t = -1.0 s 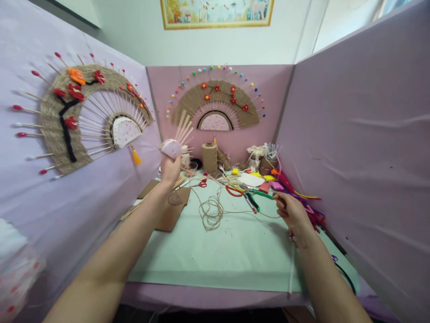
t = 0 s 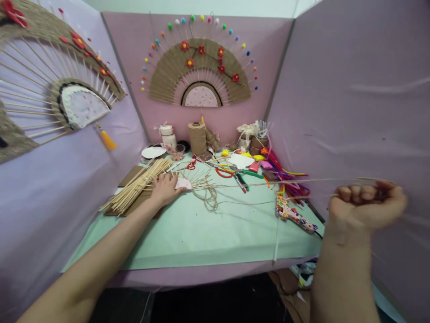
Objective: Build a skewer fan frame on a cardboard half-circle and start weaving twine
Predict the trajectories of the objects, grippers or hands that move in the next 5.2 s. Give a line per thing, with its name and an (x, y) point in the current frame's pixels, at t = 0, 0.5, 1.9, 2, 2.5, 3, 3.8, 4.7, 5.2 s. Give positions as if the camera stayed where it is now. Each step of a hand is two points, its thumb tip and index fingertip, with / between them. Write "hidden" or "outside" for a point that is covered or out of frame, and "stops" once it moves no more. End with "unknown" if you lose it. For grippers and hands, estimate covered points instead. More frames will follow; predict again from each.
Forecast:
skewer fan frame with dotted half-circle base: (182, 183) (172, 172) (188, 176) stops
long length of jute twine: (210, 196) (206, 196) (214, 206) (214, 207) (212, 205) (211, 207) (197, 204) (211, 209) (211, 215)
left hand: (186, 186)/(178, 177) (172, 174)/(165, 166) (200, 178)/(200, 186) (199, 178)/(199, 185) (196, 180)/(194, 188) (202, 176)/(200, 185) (142, 214)/(141, 219) (229, 199)/(229, 204) (222, 195)/(222, 199)
right hand: (384, 187)/(382, 189) (373, 143)/(367, 144) (211, 172)/(210, 180) (213, 172)/(212, 179) (213, 178)/(214, 184) (208, 181)/(212, 190) (252, 132)/(254, 140) (230, 199)/(231, 207) (248, 174)/(249, 177)

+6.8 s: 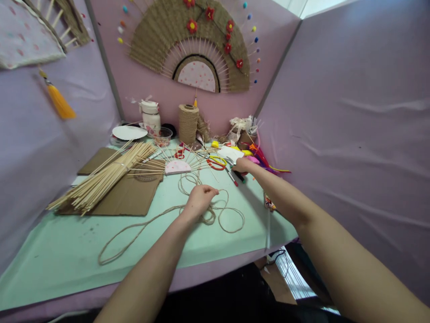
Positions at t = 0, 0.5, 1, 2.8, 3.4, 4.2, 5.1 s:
long length of jute twine: (209, 213) (209, 214) (209, 214) (206, 210) (204, 210) hidden (186, 239)
cut-off strand of jute twine: hidden hidden hidden hidden hidden (314, 128) (192, 185)
large red-handled scissors: (216, 163) (213, 163) (228, 157) (248, 159) (242, 159) (237, 158) (237, 158)
left hand: (218, 191)/(218, 195) (218, 192)/(219, 196) (218, 192)/(218, 197) (215, 179)/(213, 183) (210, 173)/(207, 178) unknown
right hand: (232, 169)/(238, 170) (216, 166)/(217, 162) (230, 160)/(232, 155) (236, 154)/(240, 162) (215, 153)/(215, 158) (344, 116)/(322, 133) (195, 202)/(195, 190)

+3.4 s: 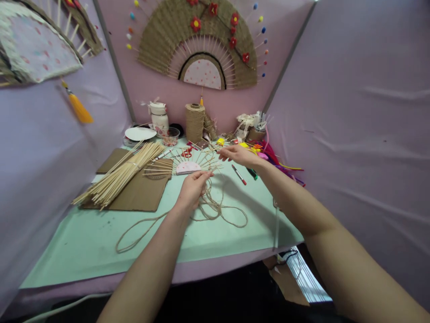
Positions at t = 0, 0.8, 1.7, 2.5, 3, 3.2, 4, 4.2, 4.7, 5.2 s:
skewer fan frame with dotted half-circle base: (188, 167) (188, 167) (188, 167) (163, 114) (111, 89) (200, 173) (203, 208) stops
long length of jute twine: (210, 206) hidden (192, 234) (166, 167) (134, 183) (142, 190) (144, 228) (131, 234) (117, 242) (194, 224)
cut-off strand of jute twine: hidden (326, 120) (198, 182) (233, 134) (238, 136) (240, 137) (233, 140) stops
right hand: (221, 150)/(221, 156) (364, 105)/(338, 125) (201, 198)/(202, 186) (245, 128)/(247, 131) unknown

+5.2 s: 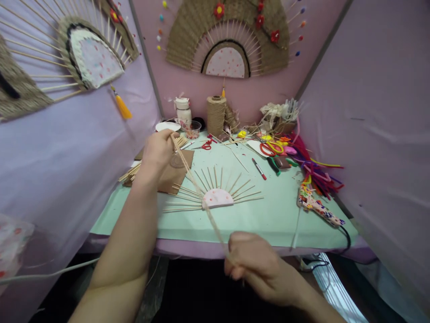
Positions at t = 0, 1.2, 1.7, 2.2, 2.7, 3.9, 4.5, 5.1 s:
long length of jute twine: (205, 206) (235, 209) (214, 226) (215, 225) (198, 234) (193, 239) (190, 238) (230, 213)
left hand: (176, 137)/(181, 138) (227, 211)/(231, 203) (261, 202)/(258, 208) (259, 196)/(255, 200) (235, 211)/(231, 217) (234, 220)/(236, 217) (228, 219)/(229, 217) (225, 220)/(226, 217)
right hand: (237, 275)/(231, 286) (250, 201)/(250, 205) (275, 196)/(270, 198) (269, 192)/(263, 192) (263, 202)/(257, 198) (236, 207)/(233, 205) (238, 205)/(235, 203) (236, 205)/(233, 208)

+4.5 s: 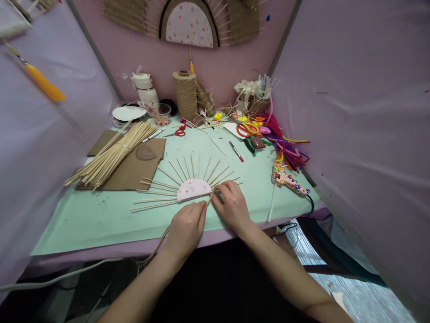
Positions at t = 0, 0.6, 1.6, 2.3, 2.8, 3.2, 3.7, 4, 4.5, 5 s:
skewer fan frame with dotted half-circle base: (194, 188) (193, 189) (190, 188) (195, 178) (202, 171) (204, 172) (210, 174) (211, 173) (198, 165) (197, 165)
long length of jute twine: (166, 236) (207, 202) (197, 205) (193, 198) (190, 211) (206, 186) (204, 222) (202, 224) (189, 223) (186, 227)
floral patterned hot glue gun: (287, 179) (287, 179) (287, 179) (287, 179) (287, 179) (287, 179) (287, 179) (287, 179) (284, 178) (266, 183)
left hand: (205, 208)/(207, 206) (202, 210)/(203, 206) (189, 206)/(188, 211) (186, 184)/(192, 187) (188, 174)/(197, 176) (191, 175)/(196, 175) (198, 179)/(209, 188) (197, 177)/(209, 180) (189, 171)/(197, 169) (187, 170)/(195, 169)
right hand: (216, 192)/(213, 190) (213, 192)/(210, 195) (205, 200)/(204, 191) (202, 188)/(196, 173) (239, 171)/(237, 168) (222, 171)/(221, 179) (227, 169)/(225, 175) (228, 173)/(227, 179) (286, 186)/(287, 173) unknown

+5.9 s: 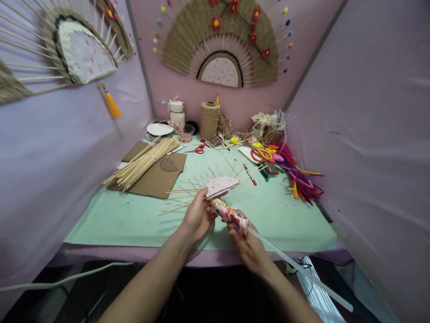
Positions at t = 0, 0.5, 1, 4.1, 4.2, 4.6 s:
floral patterned hot glue gun: (231, 216) (232, 216) hidden (256, 207) stops

